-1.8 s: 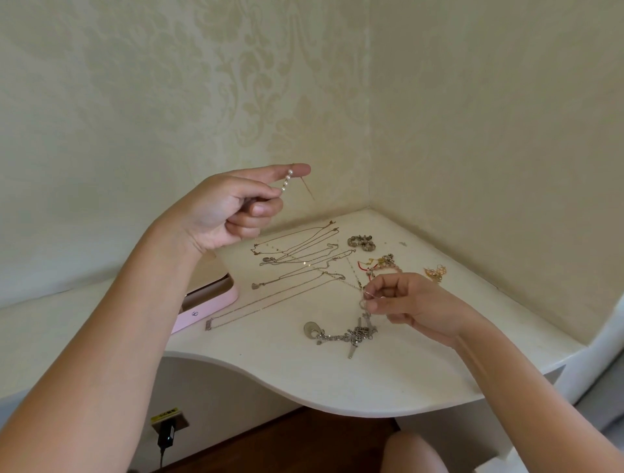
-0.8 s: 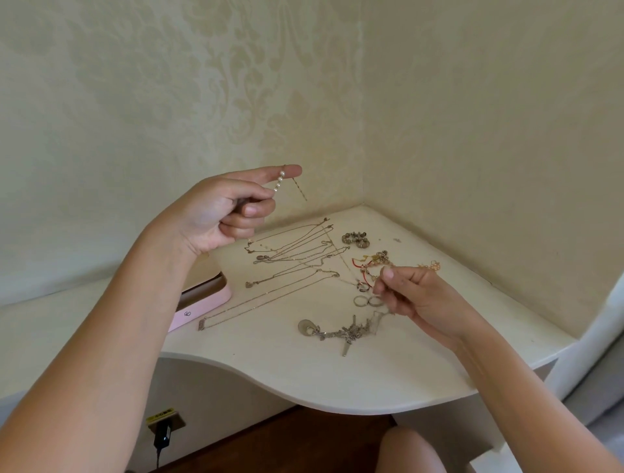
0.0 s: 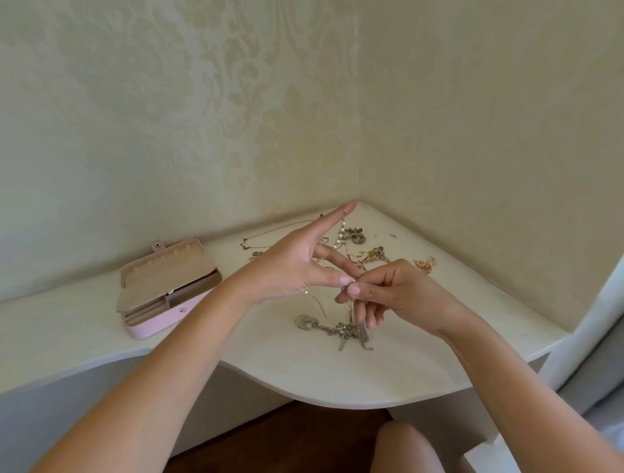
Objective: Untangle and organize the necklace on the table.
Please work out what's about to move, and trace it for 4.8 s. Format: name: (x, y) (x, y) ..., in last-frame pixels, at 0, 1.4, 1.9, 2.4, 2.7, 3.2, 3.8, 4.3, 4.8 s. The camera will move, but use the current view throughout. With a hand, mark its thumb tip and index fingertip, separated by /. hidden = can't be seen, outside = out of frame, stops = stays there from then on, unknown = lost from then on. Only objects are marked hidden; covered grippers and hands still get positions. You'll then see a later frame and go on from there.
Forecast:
gold chain necklace with pearls: (340, 239) (319, 219) (292, 132) (290, 127) (262, 128) (282, 135) (282, 246) (269, 185) (272, 187)
left hand: (353, 282)/(358, 204) (334, 253)/(333, 187) (292, 138)/(309, 94) (279, 108)/(310, 76) (238, 107)/(272, 89) (264, 120)/(302, 100) (298, 202)/(330, 184) (252, 193)/(277, 165) (249, 196)/(275, 168)
right hand: (347, 291)/(337, 301) (326, 276)/(328, 269) (339, 275)/(329, 281) (308, 293)/(308, 285) (335, 280)/(323, 288) (341, 298)/(336, 296) (307, 276)/(309, 288) (351, 261)/(338, 262) (368, 246)/(358, 234)

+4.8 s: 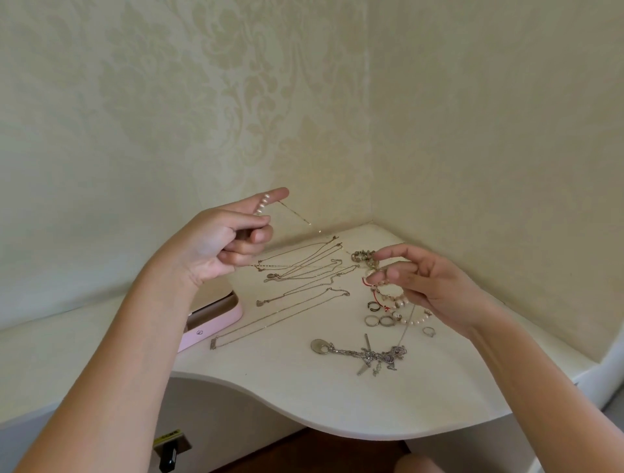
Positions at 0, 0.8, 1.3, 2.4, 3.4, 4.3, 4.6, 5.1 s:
gold chain necklace with pearls: (291, 215) (291, 252) (300, 275) (295, 280) (273, 305) (280, 325) (285, 336) (286, 340)
left hand: (269, 223)/(293, 196) (297, 246)/(303, 202) (329, 288)/(311, 216) (312, 266)/(311, 224) (269, 254)/(278, 277) (243, 326)/(244, 330) (246, 343)/(240, 347) (320, 334)/(326, 316)
right hand: (384, 271)/(373, 260) (346, 287)/(354, 284) (322, 277)/(321, 275) (333, 266)/(332, 273) (290, 275)/(287, 279) (327, 292)/(331, 296) (331, 307)/(335, 310) (352, 323)/(345, 323)

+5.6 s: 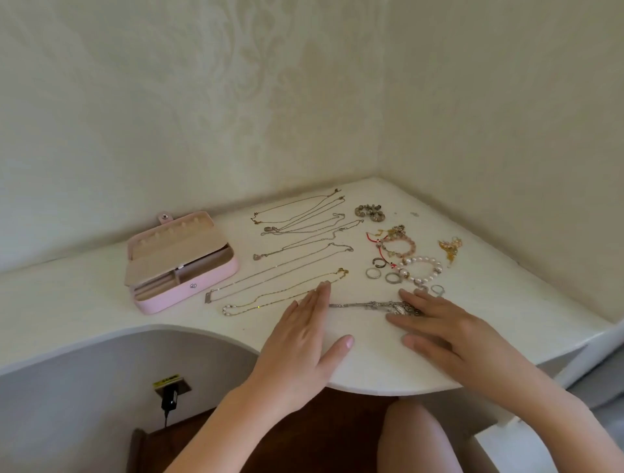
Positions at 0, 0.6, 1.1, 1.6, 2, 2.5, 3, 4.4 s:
tangled silver necklaces with pendants: (378, 306) (362, 311) (313, 322) (344, 314) (361, 309) (376, 309) (371, 308) (400, 292)
left hand: (353, 330)/(329, 272) (311, 347)/(296, 291) (297, 332)/(293, 334) (270, 320)/(279, 316) (288, 316)/(309, 287) (346, 331)/(323, 278) (360, 333)/(339, 273) (385, 281)/(383, 298)
right hand: (409, 343)/(384, 317) (418, 307)/(416, 300) (320, 309)/(323, 310) (402, 306)/(393, 304) (428, 298)/(420, 291) (466, 307)/(452, 305) (440, 304)/(433, 290) (443, 280)/(441, 289)

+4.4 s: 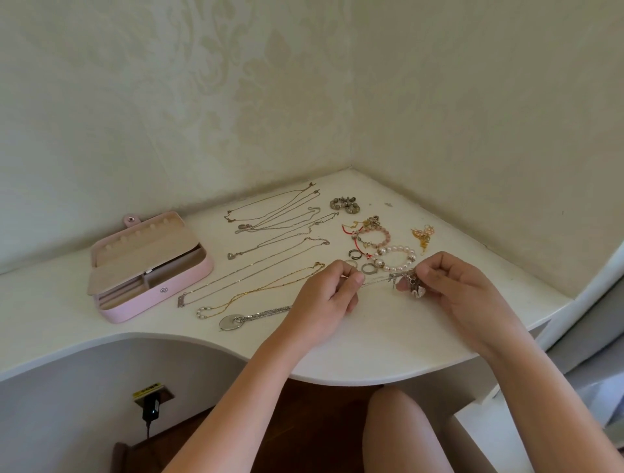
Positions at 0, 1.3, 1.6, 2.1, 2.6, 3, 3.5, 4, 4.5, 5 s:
tangled silver necklaces with pendants: (375, 282) (394, 296) (409, 291) (396, 292) (388, 285) (386, 292) (384, 293) (393, 303) (382, 288) (379, 285)
left hand: (361, 273)/(359, 289) (381, 284)/(374, 274) (405, 296)/(400, 295) (387, 295)/(389, 291) (380, 275)/(373, 288) (378, 272)/(370, 287) (373, 265)/(367, 283) (395, 296)/(395, 292) (383, 274)/(380, 284) (367, 258)/(360, 275)
right hand: (416, 268)/(415, 277) (420, 268)/(417, 255) (434, 267)/(433, 256) (414, 288)/(412, 279) (402, 292)/(393, 282) (392, 305)/(397, 296) (402, 294)/(400, 291) (391, 279)/(386, 291) (383, 287)/(387, 287) (389, 283)/(382, 287)

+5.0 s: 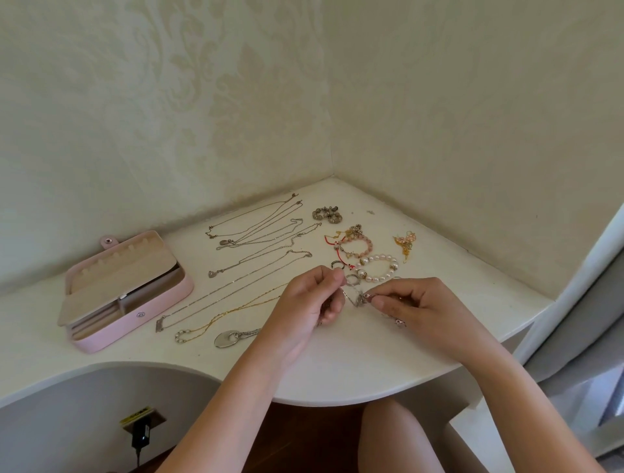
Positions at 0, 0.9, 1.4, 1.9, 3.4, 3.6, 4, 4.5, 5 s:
tangled silver necklaces with pendants: (359, 299) (368, 281) (370, 309) (400, 318) (354, 306) (341, 309) (348, 303) (342, 300) (354, 303)
left hand: (345, 272)/(339, 289) (323, 253)/(312, 283) (338, 261)/(323, 286) (375, 305)/(368, 283) (333, 303)/(328, 309) (332, 292)/(330, 301) (344, 295)/(337, 286) (336, 287)/(336, 303) (347, 298)/(346, 293)
right hand: (370, 296)/(362, 301) (405, 269)/(415, 292) (415, 251)/(412, 289) (421, 236)/(424, 288) (394, 291)/(392, 275) (337, 312)/(335, 294) (340, 291)/(336, 292) (349, 262)/(347, 266) (351, 256)/(351, 264)

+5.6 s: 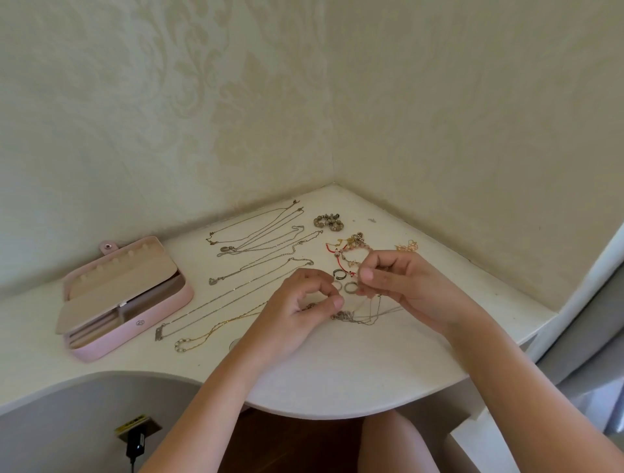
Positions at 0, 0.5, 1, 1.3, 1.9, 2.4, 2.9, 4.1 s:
tangled silver necklaces with pendants: (346, 316) (345, 327) (336, 321) (327, 329) (355, 332) (347, 333) (346, 335) (328, 324)
left hand: (350, 299)/(340, 305) (323, 250)/(333, 273) (317, 249)/(324, 250) (314, 242)/(320, 251) (368, 274)/(368, 262) (355, 249)/(355, 253) (354, 261)/(358, 263) (334, 229)/(342, 224)
right hand: (357, 277)/(360, 285) (371, 254)/(368, 264) (377, 240)/(379, 251) (399, 270)/(381, 255) (386, 251)/(371, 240) (390, 255)/(363, 247) (387, 232)/(376, 231) (427, 279)/(419, 274)

